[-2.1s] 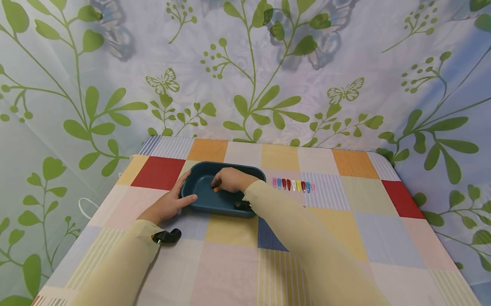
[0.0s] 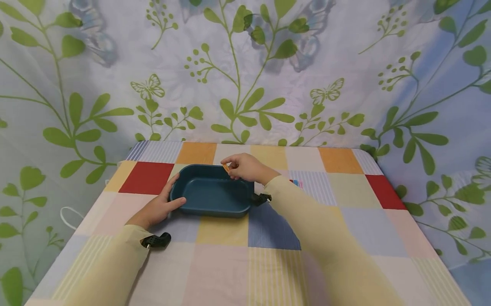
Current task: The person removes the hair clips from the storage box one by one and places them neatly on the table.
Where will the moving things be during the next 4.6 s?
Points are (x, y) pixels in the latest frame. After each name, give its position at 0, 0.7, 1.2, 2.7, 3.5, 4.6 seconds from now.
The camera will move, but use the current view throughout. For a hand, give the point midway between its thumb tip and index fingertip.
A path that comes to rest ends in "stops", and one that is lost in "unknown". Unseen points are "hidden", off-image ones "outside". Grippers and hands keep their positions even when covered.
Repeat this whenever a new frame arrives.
orange hair clip: (227, 169) (252, 163) (277, 161) (308, 182) stops
right hand: (228, 168) (255, 163) (279, 162) (311, 181) stops

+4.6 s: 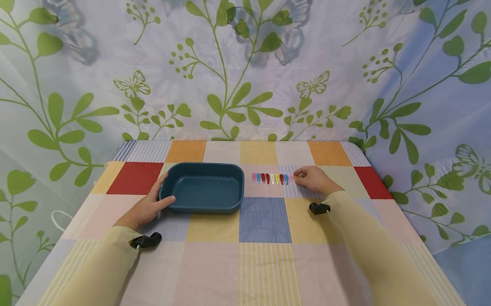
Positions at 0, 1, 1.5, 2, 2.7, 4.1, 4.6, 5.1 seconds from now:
right hand: (299, 178) (299, 180) (299, 181) (299, 181) (300, 181) (304, 174) (307, 174) (308, 174)

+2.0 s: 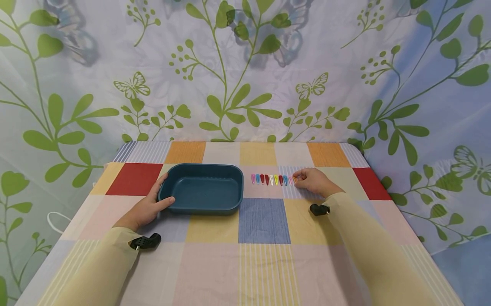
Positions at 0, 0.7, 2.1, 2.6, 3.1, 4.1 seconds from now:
right hand: (299, 182) (299, 182) (303, 175) (306, 175) (307, 175) (302, 171)

